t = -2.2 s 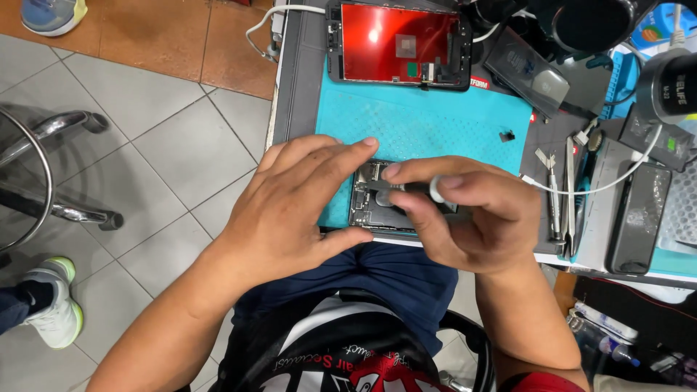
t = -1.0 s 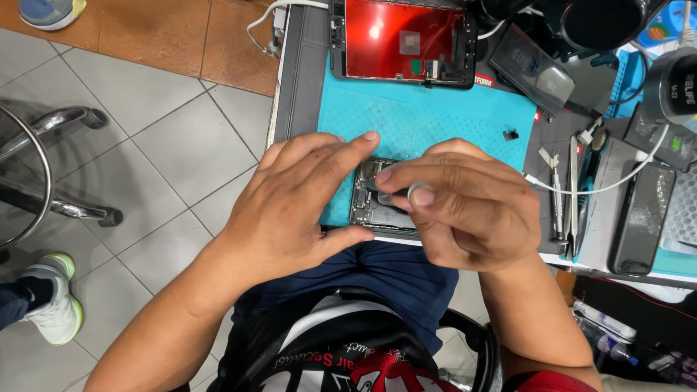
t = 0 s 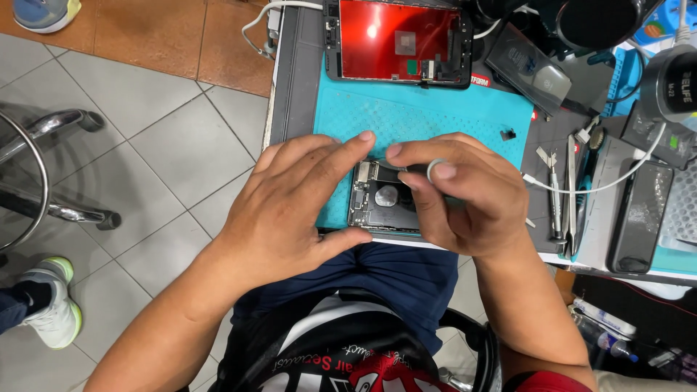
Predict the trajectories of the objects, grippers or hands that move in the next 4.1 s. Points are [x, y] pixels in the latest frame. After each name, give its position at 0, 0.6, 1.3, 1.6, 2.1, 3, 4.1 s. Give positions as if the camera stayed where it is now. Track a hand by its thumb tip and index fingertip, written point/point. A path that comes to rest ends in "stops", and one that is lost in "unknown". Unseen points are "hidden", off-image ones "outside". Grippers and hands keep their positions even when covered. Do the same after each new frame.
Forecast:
gray precision screwdriver: [413, 169] [431, 196] [413, 193] [406, 193] [401, 188] [384, 187] [403, 234]
right hand: [414, 178]/[437, 174] [425, 207]/[474, 195] [416, 201]/[453, 197] [411, 202]/[437, 202] [406, 199]/[436, 193] [379, 198]/[401, 188] [401, 241]/[430, 241]

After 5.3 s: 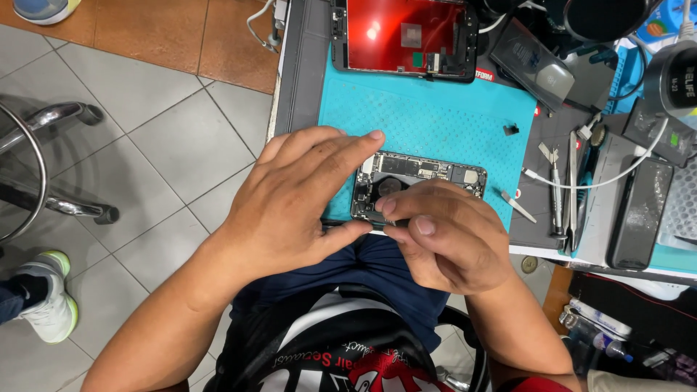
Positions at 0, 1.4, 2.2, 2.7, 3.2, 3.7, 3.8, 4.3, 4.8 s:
gray precision screwdriver: [400, 222] [397, 213] [382, 223] [377, 231] [375, 233] [575, 233] [607, 241] [560, 174] [583, 185]
left hand: [369, 228]/[376, 138] [369, 227]/[378, 138] [371, 227]/[378, 139] [373, 224]/[378, 137] [369, 224]/[378, 138] [376, 226]/[369, 212] [376, 223]/[371, 207] [378, 226]/[375, 200] [379, 223]/[378, 216]
right hand: [399, 228]/[419, 224] [389, 219]/[419, 214] [405, 230]/[397, 227] [402, 240]/[389, 239] [392, 238]/[382, 240] [579, 238]/[673, 239] [614, 251]/outside [548, 174]/[558, 165] [566, 184]/[579, 179]

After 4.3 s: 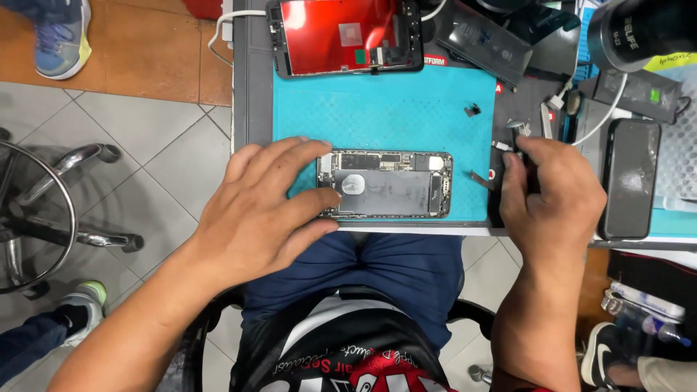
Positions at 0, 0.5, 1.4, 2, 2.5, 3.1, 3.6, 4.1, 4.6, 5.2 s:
opened phone chassis: [384, 184] [384, 184] [384, 184] [375, 186] [387, 115] [403, 78] [535, 189] [636, 175] stops
red-backed phone screen: [344, 35] [344, 35] [344, 35] [328, 43] [189, 97] [341, 191] [371, 190] [371, 190] [371, 190] [381, 185]
silver-backed black phone screen: hidden hidden hidden hidden [353, 34] [353, 34] [353, 34] [376, 41] [353, 87] [215, 67]
left hand: [336, 223]/[332, 199] [337, 220]/[337, 213] [331, 122]/[314, 50] [302, 97]/[276, 11] [178, 186]/[97, 120] [313, 231]/[279, 206] [313, 113]/[303, 51] [314, 98]/[306, 38] [260, 132]/[263, 82] [148, 103]/[149, 103]
right hand: [515, 152]/[522, 141] [525, 159]/[538, 152] [416, 222]/[447, 175] [408, 233]/[422, 162] [423, 176]/[440, 96] [429, 147]/[458, 77] [539, 244]/[584, 204] [603, 210]/[659, 215] [492, 256]/[533, 226] [406, 231]/[425, 162]

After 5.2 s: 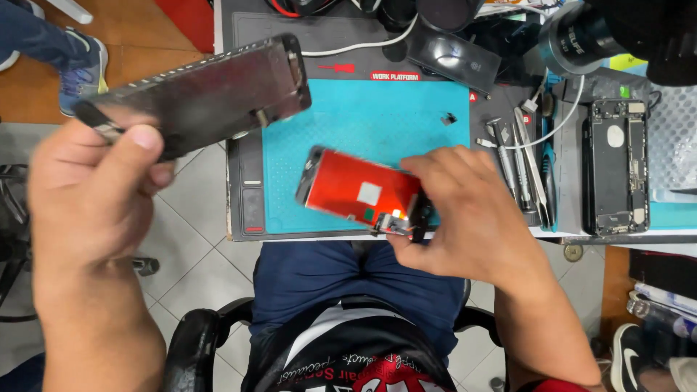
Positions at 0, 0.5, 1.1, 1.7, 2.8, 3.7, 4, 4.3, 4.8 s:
red-backed phone screen: [363, 193] [397, 159] [402, 157] [396, 155] stops
silver-backed black phone screen: [196, 100] [298, 150] [331, 160] [328, 156] stops
silver precision screwdriver: [523, 175] [523, 175] [523, 175] [523, 175] [523, 175] [524, 177] [505, 189] [476, 206] [545, 221]
left hand: [148, 134]/[149, 134] [292, 96]/[281, 63] [335, 131]/[311, 72] [322, 160]/[286, 84] [297, 158]/[259, 90] [255, 148]/[249, 90] [256, 153]/[259, 100] [263, 154]/[273, 106] [272, 154]/[278, 109]
right hand: [391, 235]/[402, 169] [377, 209]/[436, 178] [371, 206]/[433, 180] [496, 197]/[510, 207] [643, 200]/[634, 182] [534, 206]/[541, 182] unknown

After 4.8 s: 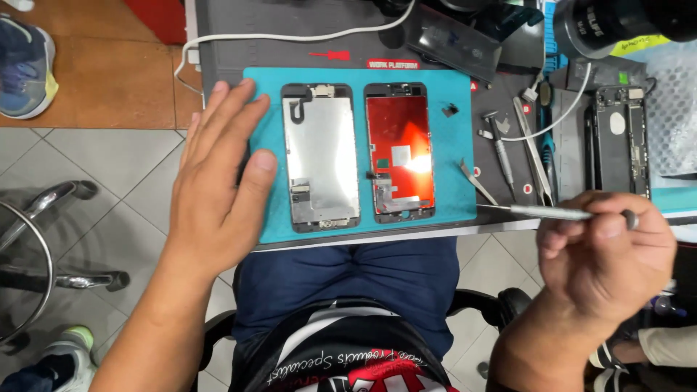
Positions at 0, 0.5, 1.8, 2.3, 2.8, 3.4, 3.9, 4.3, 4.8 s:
silver precision screwdriver: [555, 213] [531, 214] [524, 166] [366, 224] [321, 228] [295, 249] [301, 240] [317, 232] [309, 227]
left hand: [262, 155]/[264, 102] [264, 153]/[263, 101] [273, 156]/[265, 102] [263, 157]/[262, 105] [264, 156]/[261, 105] [314, 238]/[320, 173] [324, 237]/[313, 188] [331, 263]/[314, 180] [317, 249]/[302, 213]
right hand: [605, 222]/[595, 208] [584, 215]/[568, 205] [500, 169]/[577, 147] [367, 240]/[410, 222] [325, 240]/[345, 231] [317, 255]/[311, 255] [303, 262]/[310, 251] [323, 244]/[336, 235] [316, 249]/[335, 227]

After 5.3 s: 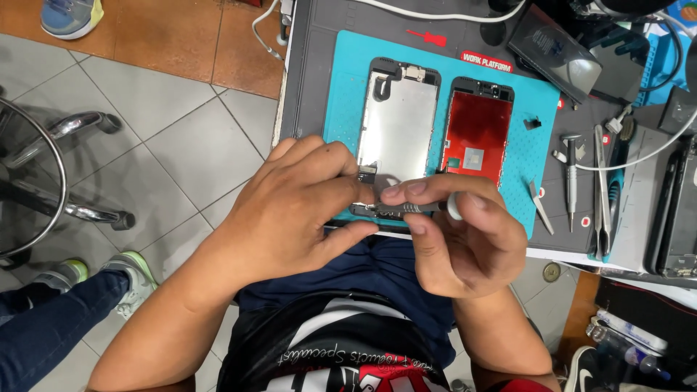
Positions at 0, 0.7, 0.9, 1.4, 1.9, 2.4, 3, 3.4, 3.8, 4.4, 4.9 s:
silver precision screwdriver: [412, 207] [424, 213] [422, 216] [412, 235] [419, 229] [421, 224] [421, 214] [439, 214] [433, 216] [421, 225] [422, 217]
left hand: [378, 228]/[370, 200] [352, 193]/[335, 206] [351, 190]/[341, 195] [373, 31]/[360, 29] [346, 25]/[348, 23] [357, 178]/[397, 124] [365, 213]/[360, 211] [376, 216]/[366, 211] [375, 204]/[355, 214] [374, 206]/[363, 211] [373, 197]/[365, 202]
right hand: [419, 217]/[472, 201] [427, 219]/[478, 213] [420, 225]/[465, 227] [416, 254]/[430, 261] [409, 246]/[444, 258] [429, 247]/[451, 237] [422, 233]/[478, 218] [446, 222]/[509, 209] [437, 225]/[488, 217] [422, 234]/[446, 239] [434, 236]/[463, 229]

